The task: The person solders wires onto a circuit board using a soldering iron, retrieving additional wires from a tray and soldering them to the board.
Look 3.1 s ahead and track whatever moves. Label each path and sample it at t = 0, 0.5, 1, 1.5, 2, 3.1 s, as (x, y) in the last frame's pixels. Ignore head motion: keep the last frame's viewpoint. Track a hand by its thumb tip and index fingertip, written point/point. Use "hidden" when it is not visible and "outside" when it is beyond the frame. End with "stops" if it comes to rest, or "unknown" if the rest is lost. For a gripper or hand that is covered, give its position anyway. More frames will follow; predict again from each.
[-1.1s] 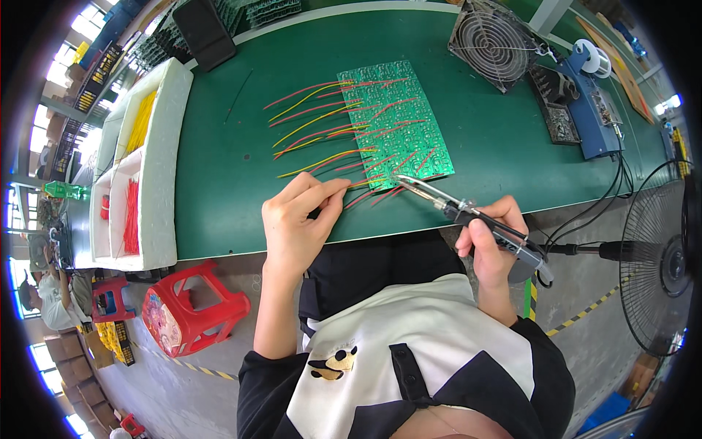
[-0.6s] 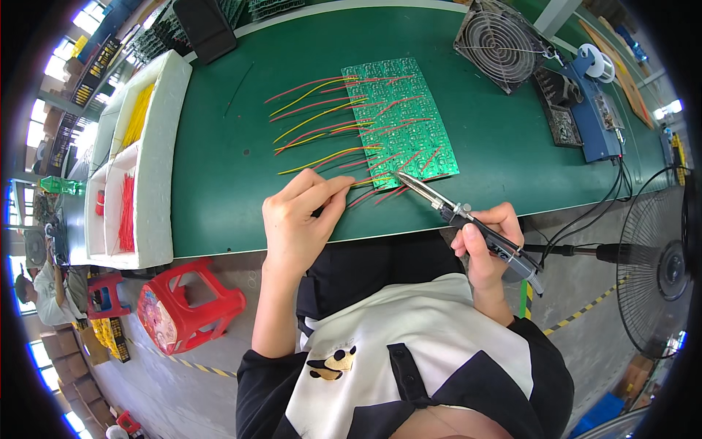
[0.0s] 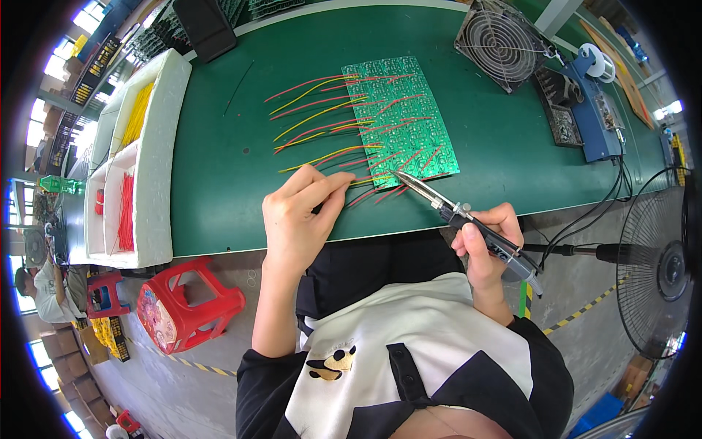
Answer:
soldering iron with solder feeder: (475, 225) (516, 207) (476, 223) (472, 224) (491, 220) (548, 157)
yellow wire: (358, 181) (356, 180) (356, 181) (356, 181) (354, 184) (317, 198)
left hand: (335, 190)/(345, 178) (338, 187)/(346, 176) (338, 187)/(344, 178) (340, 187)/(346, 179) (341, 188)/(347, 181) (229, 217)/(220, 213)
right hand: (464, 224)/(474, 220) (525, 215)/(523, 211) (469, 224)/(480, 220) (466, 224)/(476, 220) (493, 225)/(499, 218) (552, 157)/(550, 164)

